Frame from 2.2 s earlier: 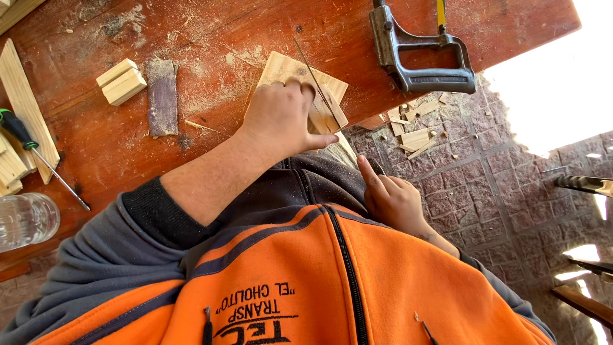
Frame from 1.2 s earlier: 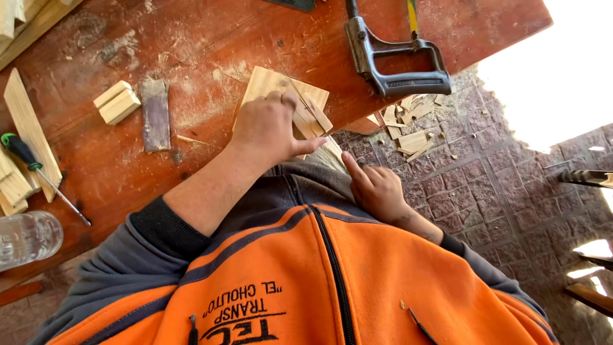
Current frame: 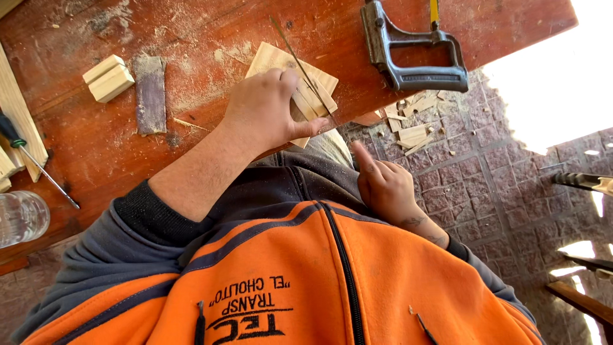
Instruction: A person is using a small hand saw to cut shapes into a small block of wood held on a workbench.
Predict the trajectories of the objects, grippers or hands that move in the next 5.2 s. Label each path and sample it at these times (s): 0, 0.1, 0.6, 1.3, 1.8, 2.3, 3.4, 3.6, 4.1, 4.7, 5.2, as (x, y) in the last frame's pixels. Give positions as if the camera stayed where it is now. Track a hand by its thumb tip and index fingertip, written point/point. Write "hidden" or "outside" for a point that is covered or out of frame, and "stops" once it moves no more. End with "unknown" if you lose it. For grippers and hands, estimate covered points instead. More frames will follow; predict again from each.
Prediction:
small grooved wood block: (312, 100) (313, 103) (322, 113) (322, 113) (322, 109) (319, 106) (323, 108) (324, 101) (323, 81) (319, 96) (324, 100)
square wooden board: (289, 91) (305, 90) stops
loose green and yellow saw blade: (310, 84) (312, 84) (326, 104) (335, 120) (342, 127) (342, 114) (338, 114) (339, 112) (399, 89) (340, 88) (327, 66)
left hand: (325, 129)/(289, 92) (323, 134)/(290, 95) (328, 144)/(299, 98) (334, 140)/(301, 102) (332, 138)/(300, 99) (330, 134)/(301, 88) (335, 137)/(301, 93) (335, 133)/(301, 87) (335, 119)/(293, 66) (335, 129)/(296, 82) (343, 130)/(301, 88)
right hand: (367, 170)/(355, 147) (363, 171)/(364, 140) (355, 154)/(344, 176) (351, 142)/(349, 160) (356, 143)/(346, 165) (362, 163)/(366, 190) (367, 175)/(368, 169) (376, 179)/(368, 153) (420, 181)/(421, 148) (377, 174)/(374, 144) (357, 141)/(354, 116)

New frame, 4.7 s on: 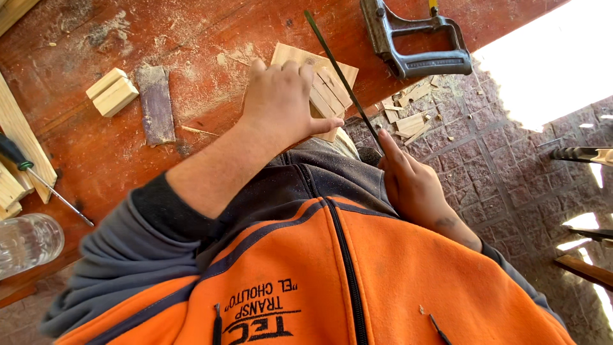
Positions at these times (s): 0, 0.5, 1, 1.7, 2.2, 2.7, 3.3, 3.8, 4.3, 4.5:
loose green and yellow saw blade: (346, 84) (331, 64) (331, 63) (327, 59) (345, 91) (332, 81) (314, 60) (328, 80) (341, 89) (342, 90)
left hand: (346, 125)/(302, 83) (352, 126)/(307, 88) (350, 124)/(304, 90) (350, 122)/(305, 91) (352, 123)/(307, 86) (351, 123)/(308, 83) (345, 128)/(308, 83) (343, 127)/(307, 80) (344, 129)/(310, 73) (344, 127)/(318, 75)
right hand: (390, 166)/(385, 136) (366, 135)/(362, 110) (361, 125)/(361, 105) (356, 119)/(352, 98) (386, 158)/(379, 141) (386, 156)/(373, 137) (368, 137)/(352, 117) (375, 151)/(360, 131) (383, 162)/(371, 138) (381, 160)/(364, 161)

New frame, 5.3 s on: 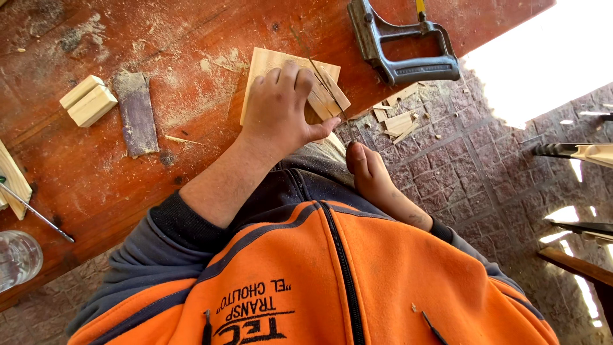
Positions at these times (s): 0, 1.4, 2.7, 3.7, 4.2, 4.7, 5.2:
small grooved wood block: (326, 98) (329, 98) (308, 91) (311, 93) (308, 88) (311, 89) (316, 94)
loose green and yellow saw blade: (324, 86) (339, 102) (239, 3) stops
metal frame hacksaw: (398, 34) (398, 34) (393, 32) (357, 89) (349, 81) (344, 68) (361, 94)
left hand: (338, 122)/(301, 80) (330, 127)/(309, 79) (314, 121)/(298, 66) (327, 123)/(285, 74) (328, 112)/(286, 67) (328, 109)/(292, 68) (324, 124)/(301, 75)
right hand: (357, 145)/(354, 169) (368, 159)/(370, 183) (375, 100)/(400, 60) (390, 176)/(394, 183) (385, 178)/(392, 181) (370, 139)/(375, 153) (383, 177)/(385, 195)

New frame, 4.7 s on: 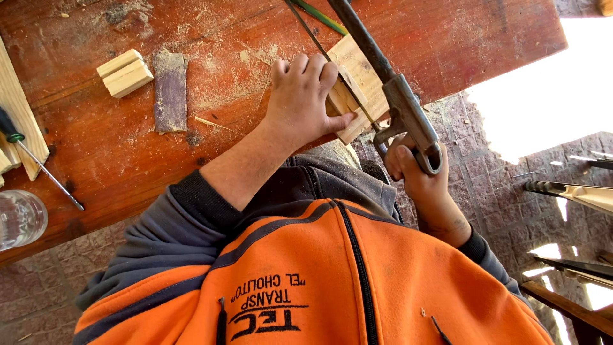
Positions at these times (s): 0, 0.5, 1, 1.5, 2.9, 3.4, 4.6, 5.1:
small grooved wood block: (342, 96) (346, 101) (345, 100) (354, 107) (329, 77) (333, 83) (337, 90) (332, 83)
square wooden board: (350, 89) (350, 89) (350, 89) (350, 89) (336, 77) (342, 82) stops
metal frame hacksaw: (381, 79) (393, 105) (399, 104) (380, 85) (362, 68) (362, 73) (375, 51) (386, 33)
left hand: (356, 116)/(327, 74) (349, 130)/(334, 82) (351, 127)/(334, 78) (359, 136)/(342, 87) (335, 105)/(319, 53) (340, 109)/(321, 61) (345, 117)/(330, 69) (339, 112)/(319, 66)
right hand: (399, 146)/(399, 160) (406, 183)/(404, 202) (414, 182)/(412, 200) (389, 166)/(393, 186) (356, 145)/(358, 148) (359, 145)/(362, 152) (376, 135)/(385, 142) (381, 122)/(391, 136)

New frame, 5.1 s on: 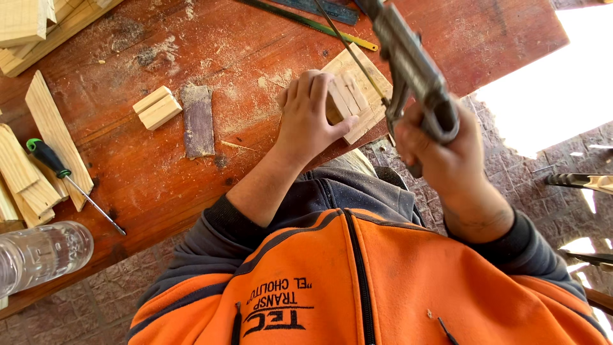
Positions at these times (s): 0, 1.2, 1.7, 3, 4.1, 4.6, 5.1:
small grooved wood block: (345, 96) (338, 89) (340, 89) (342, 88) (316, 71) (311, 74) (307, 68)
metal frame hacksaw: (395, 48) (396, 107) (379, 101) (382, 88) (351, 106) (351, 106) (339, 79)
left hand: (353, 121)/(331, 81) (350, 109)/(326, 71) (350, 112)/(326, 76) (353, 109)/(328, 71) (324, 92)/(299, 54) (320, 93)/(296, 56) (315, 93)/(292, 50)
right hand: (397, 128)/(408, 140) (422, 188)/(424, 194) (400, 174)/(405, 186) (393, 158)/(400, 165) (363, 184)/(369, 194) (372, 187)/(378, 198) (344, 142)/(347, 155)

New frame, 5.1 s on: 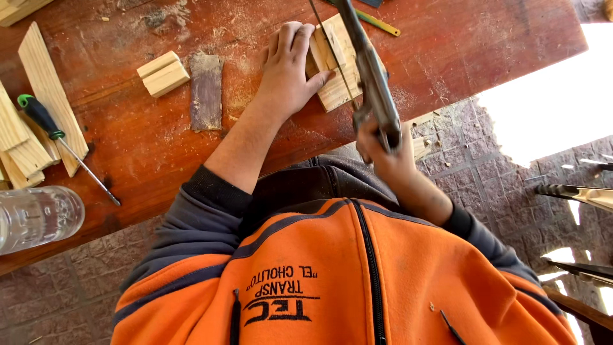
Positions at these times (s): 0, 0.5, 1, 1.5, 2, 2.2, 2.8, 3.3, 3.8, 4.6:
small grooved wood block: (325, 49) (326, 48) (326, 49) (325, 50) (326, 52) (327, 54) (329, 65) (334, 71) (330, 65) (325, 59)
metal frame hacksaw: (362, 59) (360, 39) (353, 36) (350, 34) (369, 64) (361, 39) (358, 38) (380, 50) (382, 46) (387, 64)
left hand: (329, 76)/(311, 27) (337, 70)/(313, 28) (334, 70)/(313, 28) (332, 77)/(309, 32) (336, 74)/(312, 30) (340, 76)/(311, 30) (340, 89)/(318, 42) (345, 95)/(330, 47) (325, 80)/(328, 56) (326, 61)/(318, 39)
right hand: (360, 127)/(362, 140) (362, 112)/(368, 121) (354, 114)/(358, 126) (355, 124)/(358, 141) (371, 143)/(378, 161) (359, 107)/(364, 120) (361, 120)/(366, 133) (374, 139)/(380, 145) (378, 144)/(386, 153) (377, 158)/(386, 165)

